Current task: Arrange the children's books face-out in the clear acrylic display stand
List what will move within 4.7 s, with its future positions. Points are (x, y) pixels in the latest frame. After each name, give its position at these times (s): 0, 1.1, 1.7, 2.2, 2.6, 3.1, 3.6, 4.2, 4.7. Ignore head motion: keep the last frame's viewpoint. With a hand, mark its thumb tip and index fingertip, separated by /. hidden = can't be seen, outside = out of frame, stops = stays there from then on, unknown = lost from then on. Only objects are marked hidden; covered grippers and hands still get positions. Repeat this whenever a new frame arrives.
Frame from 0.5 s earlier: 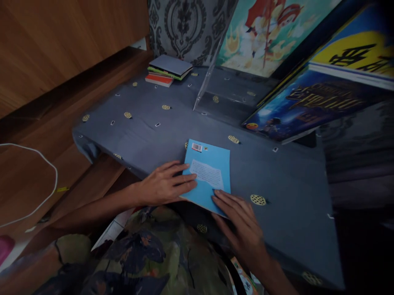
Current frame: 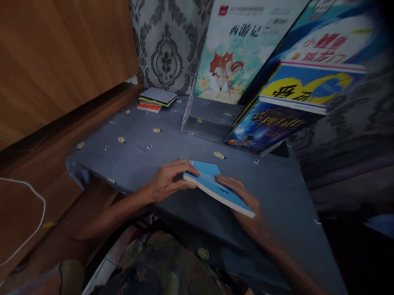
light blue book with a girl on the cover: (215, 188) (204, 162) stops
left hand: (196, 186)/(199, 178) (193, 141)/(195, 133) (199, 149)/(199, 140) (198, 149)/(199, 141) (199, 150)/(200, 141) (200, 150)/(200, 141) (205, 155)/(213, 151) (214, 182)/(224, 185) (210, 187)/(222, 188)
right hand: (223, 196)/(215, 180) (222, 154)/(223, 148) (199, 154)/(203, 138) (198, 154)/(200, 141) (198, 154)/(208, 142) (216, 152)/(214, 145) stops

